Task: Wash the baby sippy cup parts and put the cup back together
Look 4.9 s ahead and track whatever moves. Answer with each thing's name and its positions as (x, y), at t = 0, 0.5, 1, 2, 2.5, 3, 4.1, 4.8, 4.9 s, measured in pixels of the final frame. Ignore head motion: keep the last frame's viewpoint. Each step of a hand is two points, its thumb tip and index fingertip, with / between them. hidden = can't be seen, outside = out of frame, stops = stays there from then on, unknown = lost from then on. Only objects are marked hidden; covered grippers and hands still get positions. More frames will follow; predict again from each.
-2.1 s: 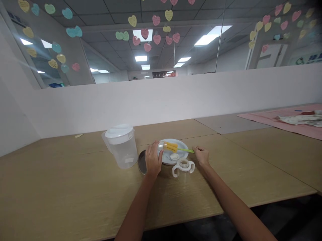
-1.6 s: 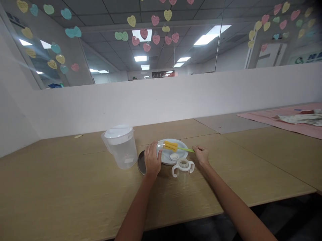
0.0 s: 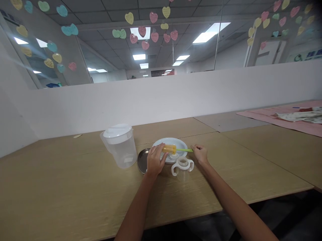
clear dome cap: (162, 149) (150, 147) (146, 151) stops
white screw ring: (174, 157) (174, 157) (174, 157) (174, 157) (174, 157) (174, 157) (169, 160) (163, 151) (162, 150)
clear spout with weighted straw: hidden (164, 153) (164, 153) (161, 152) (164, 151) hidden (147, 167) stops
left hand: (167, 153)/(165, 145) (156, 149)/(154, 141) (146, 153)/(146, 150) (161, 152)/(162, 151) (161, 150)/(158, 150) (148, 153)/(152, 152) (173, 161)/(175, 159) (166, 152)/(166, 149) (165, 152)/(165, 147)

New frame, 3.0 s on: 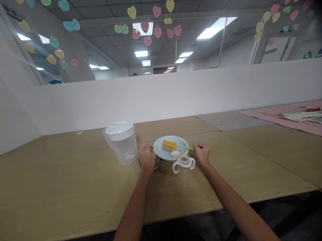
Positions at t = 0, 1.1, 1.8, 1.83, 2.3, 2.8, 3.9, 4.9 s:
white screw ring: (175, 153) (170, 158) (164, 149) (164, 148) (164, 149) (162, 145) (158, 143) (160, 146)
left hand: (149, 151)/(153, 150) (174, 159)/(176, 156) (167, 150)/(167, 146) (166, 149)/(166, 145) (165, 152)/(165, 141) (165, 148)/(160, 142) (158, 145)/(156, 140) (157, 148)/(159, 141)

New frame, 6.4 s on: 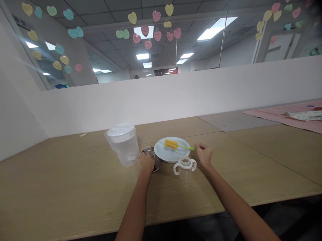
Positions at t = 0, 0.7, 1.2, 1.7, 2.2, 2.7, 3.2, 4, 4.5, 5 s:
yellow sponge brush with green handle: (179, 147) (179, 146) (180, 146) (181, 144) (183, 147) (178, 151) (178, 153) (192, 138) (192, 144) (191, 151)
clear sippy cup with white handles: (185, 167) (185, 167) (186, 167) (163, 153) (157, 149) (159, 151) (166, 152) (155, 150) (185, 167) (183, 168)
left hand: (151, 156)/(149, 156) (151, 152)/(149, 152) (192, 172)/(187, 157) (169, 158)/(159, 146) (163, 150)/(158, 142) (163, 153)/(168, 147) (166, 155)/(174, 150) (161, 150)/(149, 143) (190, 174)/(184, 159) (185, 173)/(182, 157)
right hand: (197, 146)/(199, 152) (197, 146)/(199, 152) (198, 145)/(199, 152) (199, 145)/(200, 151) (194, 146)/(196, 150) (193, 147)/(195, 152) (191, 149)/(193, 156) (204, 144)/(201, 149) (195, 147)/(195, 150) (193, 150)/(193, 153)

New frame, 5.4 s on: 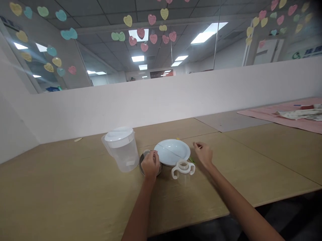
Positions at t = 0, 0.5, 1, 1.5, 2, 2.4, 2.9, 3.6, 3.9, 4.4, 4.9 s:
clear spout with weighted straw: hidden hidden hidden hidden (149, 144) (167, 152) (165, 152) (163, 152) (162, 153) (165, 152) (165, 153)
thin wire straw brush: (171, 151) (171, 151) (169, 148) (168, 143) (166, 136) (164, 128) (167, 132) (165, 140) (165, 141) hidden hidden
left hand: (156, 154)/(157, 154) (151, 157)/(153, 161) (152, 160)/(153, 159) (150, 156)/(149, 156) (148, 150)/(148, 144) (163, 152)/(166, 151) (163, 154)/(166, 154) (162, 153)/(166, 154) (163, 154)/(165, 155) (164, 155)/(167, 158) (164, 155)/(166, 159)
right hand: (194, 144)/(193, 146) (172, 152)/(174, 152) (175, 153)/(173, 154) (178, 141)/(176, 144) (177, 141)/(174, 141) (172, 143)/(170, 143) (166, 145)/(168, 145) (163, 148)/(166, 148) (164, 150)/(165, 150) (160, 138)/(165, 149) (162, 135)/(169, 149)

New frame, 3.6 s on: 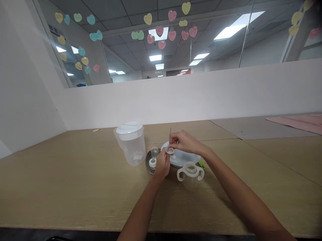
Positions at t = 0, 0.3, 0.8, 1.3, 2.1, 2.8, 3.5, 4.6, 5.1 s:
thin wire straw brush: (171, 137) (171, 138) hidden hidden hidden hidden hidden (174, 142) (178, 136)
right hand: (170, 146)/(173, 147) (170, 149)/(171, 149) (167, 135)/(172, 147) (169, 132)/(175, 148) (163, 140)/(170, 151) (164, 138)/(168, 148) (169, 148)/(170, 147) (172, 133)/(171, 133) (183, 123)/(182, 123)

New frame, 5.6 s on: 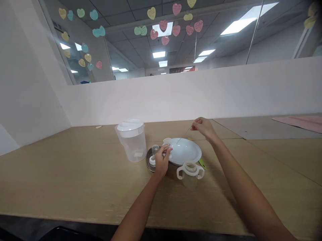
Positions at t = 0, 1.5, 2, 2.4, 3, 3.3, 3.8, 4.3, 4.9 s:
white screw ring: (152, 160) hidden hidden hidden (158, 155) (158, 150) (161, 146) (164, 148) (167, 144)
clear spout with weighted straw: (168, 143) (178, 145) (180, 149) (181, 152) (180, 144) (180, 145) (183, 159) (187, 164) (187, 164)
thin wire straw brush: (184, 135) (178, 156) (178, 156) (178, 156) (178, 156) (178, 156) (178, 156) hidden hidden
left hand: (170, 149)/(170, 145) (161, 148)/(162, 147) (157, 156)/(159, 149) (157, 157)/(159, 150) (153, 153)/(149, 145) (153, 150)/(148, 144) (156, 148)/(151, 142) (162, 146)/(160, 143) (164, 145)/(164, 144)
right hand: (194, 125)/(193, 124) (180, 150)/(177, 150) (189, 158)/(186, 156) (179, 155)/(178, 156) (180, 148)/(179, 150) (180, 149)/(179, 150) (191, 161)/(181, 156) (168, 149)/(167, 146) (167, 144)/(168, 143)

